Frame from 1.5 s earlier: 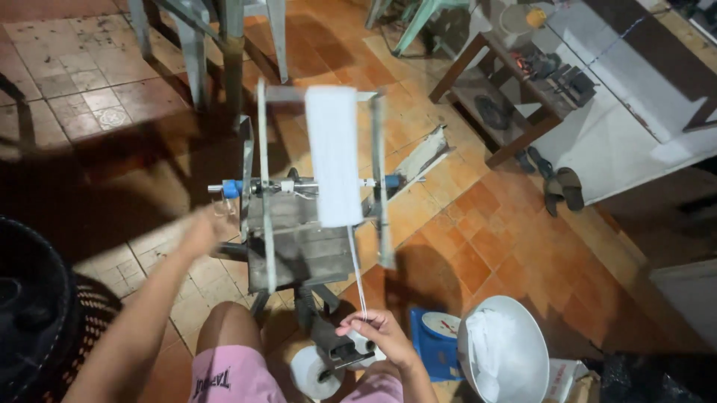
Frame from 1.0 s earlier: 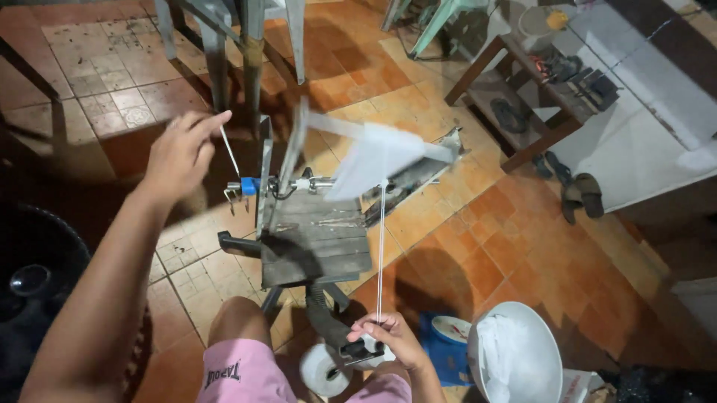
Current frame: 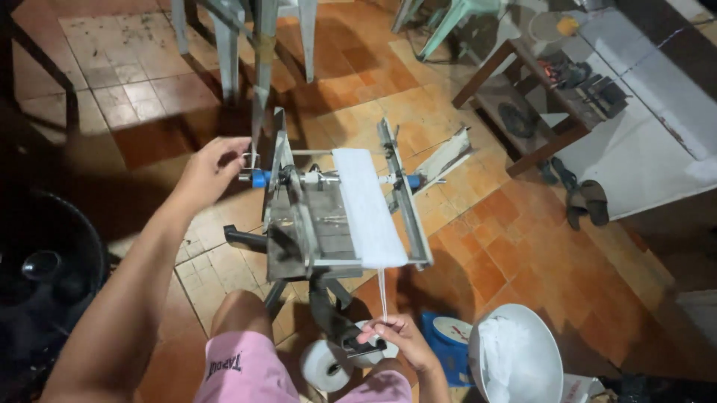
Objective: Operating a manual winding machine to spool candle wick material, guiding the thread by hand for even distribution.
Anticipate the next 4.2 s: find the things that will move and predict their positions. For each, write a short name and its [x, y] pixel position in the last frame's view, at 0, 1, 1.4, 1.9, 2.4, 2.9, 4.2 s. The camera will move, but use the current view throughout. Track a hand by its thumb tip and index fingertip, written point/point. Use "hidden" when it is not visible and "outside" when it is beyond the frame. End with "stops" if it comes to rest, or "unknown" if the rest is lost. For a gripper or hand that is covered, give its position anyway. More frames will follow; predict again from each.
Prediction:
hand-cranked metal winding reel: [353, 204] [353, 184] [359, 195] [350, 184] [352, 185] [352, 194] [355, 186]
white candle wick strand: [383, 297] [370, 279] [380, 291] [373, 279] [376, 283] [375, 288] [383, 275]
left hand: [238, 161]/[248, 141] [257, 205]/[245, 192] [275, 190]/[277, 173] [286, 220]/[280, 215] [295, 223]/[297, 220] [269, 165]/[263, 158] [271, 245]/[276, 234]
right hand: [373, 325]/[361, 328] [375, 339]/[365, 337] [380, 342]/[368, 341] [379, 339]/[367, 339] [380, 340]/[369, 340] [372, 332]/[361, 331] [376, 338]/[365, 342]

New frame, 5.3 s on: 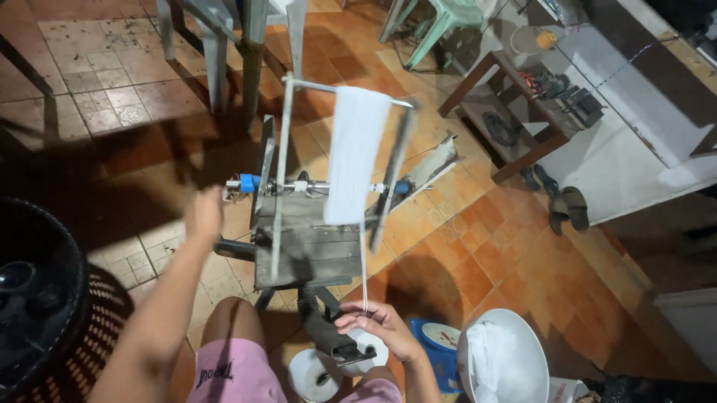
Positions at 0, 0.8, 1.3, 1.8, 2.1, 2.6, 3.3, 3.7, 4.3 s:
hand-cranked metal winding reel: [339, 168] [337, 204] [348, 204] [342, 191] [338, 196] [341, 210] [336, 178] [338, 194] [341, 207]
white candle wick strand: [364, 274] [361, 289] [369, 256] [361, 246] [361, 253] [362, 283] [357, 261] [357, 254] [363, 278]
left hand: [216, 199]/[219, 196] [243, 148]/[226, 135] [202, 134]/[193, 134] [249, 254]/[250, 237] [272, 229]/[271, 214] [235, 117]/[248, 102] [224, 225]/[221, 227] [262, 243]/[270, 230] [211, 99]/[207, 89]
right hand: [356, 319]/[340, 309] [350, 306]/[335, 287] [362, 287]/[347, 270] [363, 289]/[347, 272] [356, 290]/[344, 279] [347, 288]/[339, 289] [348, 297]/[339, 301] [346, 297]/[339, 295] [360, 282]/[340, 301]

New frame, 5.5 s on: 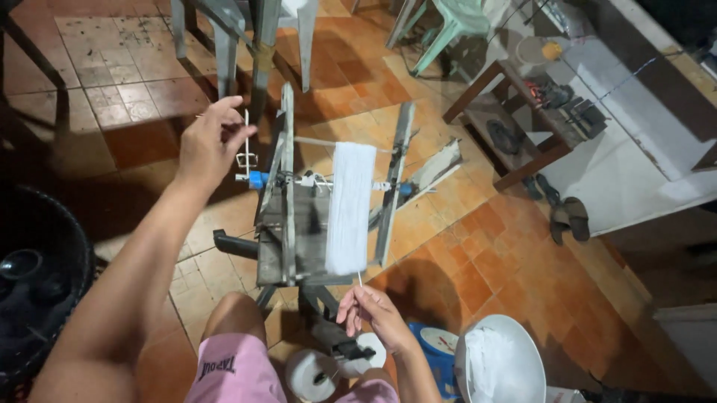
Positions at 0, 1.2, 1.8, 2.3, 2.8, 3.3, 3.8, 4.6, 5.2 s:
hand-cranked metal winding reel: [339, 207] [343, 197] [341, 196] [364, 176] [348, 191] [357, 205] [355, 204] [351, 206] [352, 211]
white candle wick strand: [361, 281] [351, 266] [360, 269] [366, 238] [358, 253] [363, 278] [367, 256] [356, 276] [357, 273]
left hand: [251, 129]/[244, 102] [279, 232]/[290, 218] [253, 132]/[248, 121] [215, 153]/[220, 142] [258, 243]/[257, 233] [262, 126]/[260, 126] [230, 137]/[241, 130] [273, 200]/[278, 198] [236, 127]/[257, 111]

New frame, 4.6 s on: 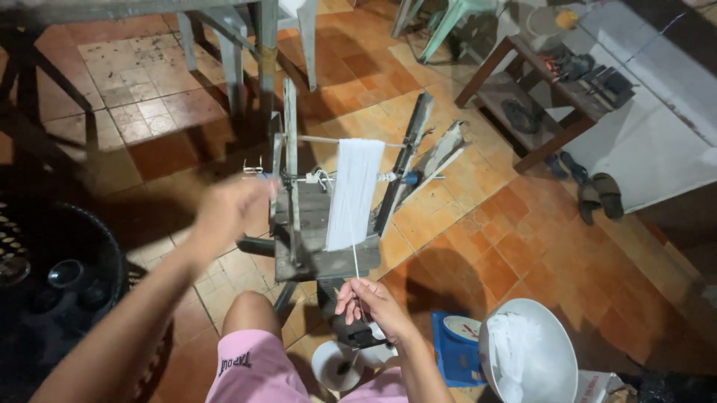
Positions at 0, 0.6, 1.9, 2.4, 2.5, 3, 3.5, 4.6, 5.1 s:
hand-cranked metal winding reel: [345, 193] [357, 201] [354, 202] [347, 170] [357, 178] [353, 189] [358, 198] [350, 195] [366, 168]
white candle wick strand: [356, 261] [358, 258] [361, 270] [359, 248] [362, 237] [372, 264] [376, 255] [347, 275] [358, 236]
left hand: [269, 192]/[274, 190] [238, 128]/[256, 110] [221, 126]/[232, 104] [239, 224]/[244, 209] [263, 242]/[259, 231] [259, 149]/[256, 169] [216, 135]/[221, 115] [238, 106]/[234, 91] [230, 152]/[220, 142]
right hand: [351, 279]/[341, 299] [351, 265]/[340, 285] [358, 276]/[346, 296] [360, 278]/[348, 296] [363, 280]/[351, 297] [370, 281]/[357, 299] [362, 275]/[352, 293] [340, 286]/[333, 304] [350, 280]/[342, 298]

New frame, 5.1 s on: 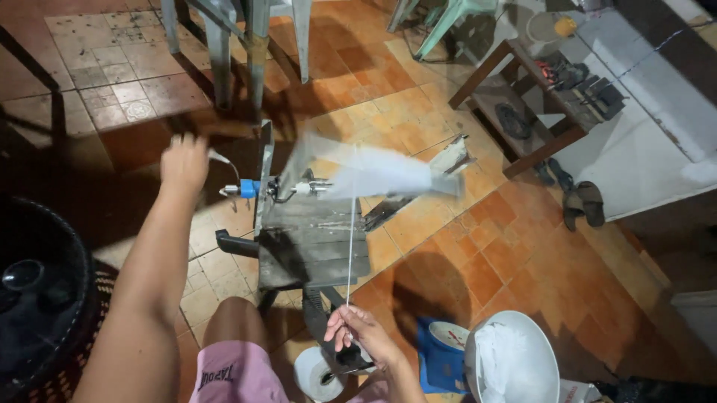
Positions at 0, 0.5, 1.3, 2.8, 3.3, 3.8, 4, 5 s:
hand-cranked metal winding reel: [358, 177] [344, 208] [364, 167] [341, 168] [342, 210] [351, 214] [363, 176] [343, 217]
white candle wick strand: [350, 257] [353, 287] [365, 260] [345, 272] [347, 292] [355, 293] [359, 262] [347, 306]
left hand: [211, 154]/[200, 143] [224, 251]/[222, 224] [213, 161]/[209, 152] [226, 201]/[221, 208] [267, 227]/[276, 211] [211, 125]/[221, 104] [215, 159]/[222, 146] [237, 110]/[251, 104]
right hand: [340, 307]/[330, 326] [350, 313]/[338, 333] [352, 310]/[343, 328] [338, 312]/[330, 331] [339, 323]/[331, 343] [340, 313]/[331, 333] [336, 311]/[328, 330] [337, 318]/[328, 339]

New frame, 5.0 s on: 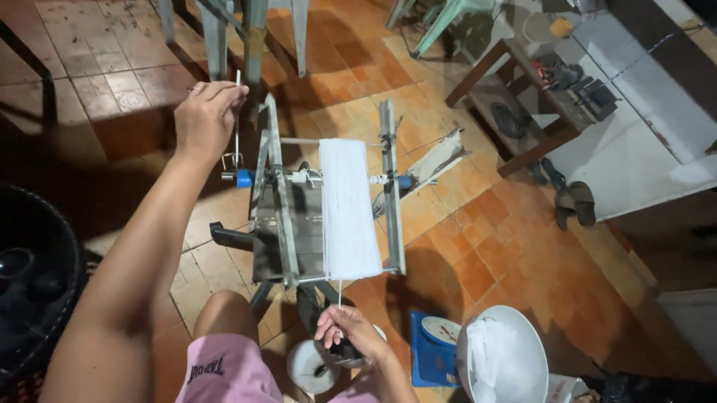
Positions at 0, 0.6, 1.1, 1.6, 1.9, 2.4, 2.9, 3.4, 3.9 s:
hand-cranked metal winding reel: [336, 206] [333, 173] [339, 201] [347, 206] [340, 160] [336, 206] [332, 192] [334, 183] [336, 203]
white candle wick strand: [339, 293] [341, 269] [346, 286] [358, 281] [345, 264] [344, 293] [346, 280] [327, 267] [340, 286]
left hand: [231, 97]/[245, 91] [231, 218]/[226, 216] [260, 190]/[263, 183] [217, 114]/[226, 95] [221, 182]/[215, 193] [238, 159]/[249, 197] [209, 165]/[218, 136] [244, 230]/[253, 213] [233, 158]/[224, 155]

